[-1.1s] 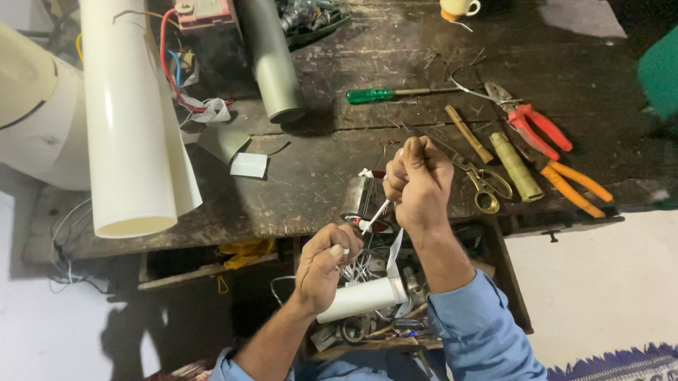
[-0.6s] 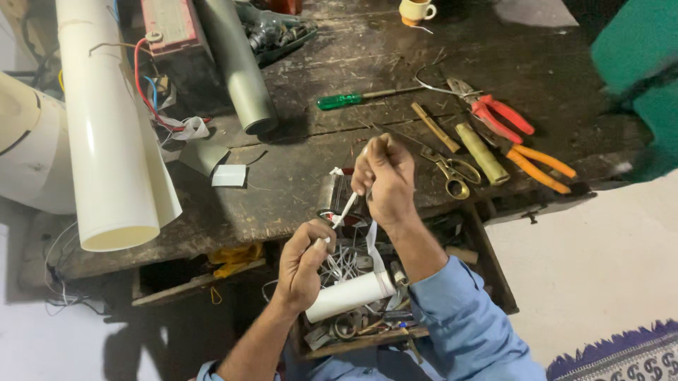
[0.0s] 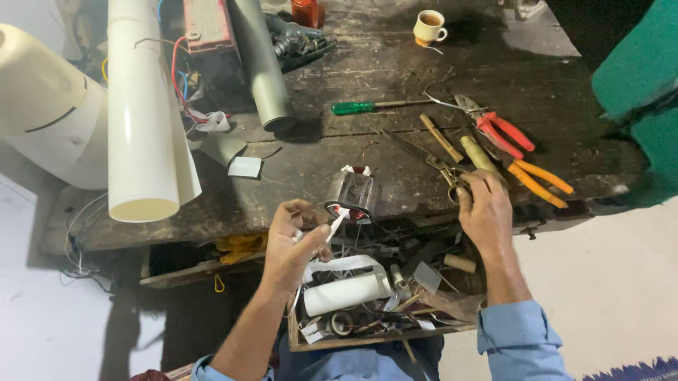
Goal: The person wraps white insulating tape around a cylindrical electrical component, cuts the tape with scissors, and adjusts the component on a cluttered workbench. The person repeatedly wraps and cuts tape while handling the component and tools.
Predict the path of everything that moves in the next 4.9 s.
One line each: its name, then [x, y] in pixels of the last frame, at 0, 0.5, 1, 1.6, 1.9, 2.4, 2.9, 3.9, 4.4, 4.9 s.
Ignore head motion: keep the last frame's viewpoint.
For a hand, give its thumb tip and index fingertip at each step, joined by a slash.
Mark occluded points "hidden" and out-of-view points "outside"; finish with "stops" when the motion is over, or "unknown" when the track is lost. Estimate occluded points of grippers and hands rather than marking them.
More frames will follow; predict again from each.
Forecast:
cylindrical metal motor stator: [354, 195] [354, 195] [354, 195] [354, 195] [354, 195] [354, 195] [354, 195] [357, 186] [360, 183] [372, 197]
large brass-handled scissors: [439, 166] [459, 204] [373, 300] [344, 263] [342, 260] [343, 261] [419, 260] hidden hidden [395, 262]
white insulating tape strip: [336, 224] [335, 219] [331, 208] [332, 213] [332, 214] [332, 215] [307, 235] [316, 260] stops
left hand: [324, 229]/[310, 208] [340, 234]/[332, 229] [333, 211]/[327, 211] [322, 221]/[318, 224] [324, 225]/[322, 228] [321, 221]/[318, 225] [293, 242]/[294, 243] [334, 198]/[341, 178] [337, 199]/[334, 177] [349, 221]/[354, 202]
right hand: [458, 188]/[460, 175] [451, 236]/[464, 233] [396, 340]/[380, 337] [365, 295]/[342, 309] [375, 303]/[340, 310] [374, 302]/[345, 312] [410, 305]/[401, 288] [358, 231]/[383, 171] [368, 167]/[369, 137] [352, 175]/[349, 153]

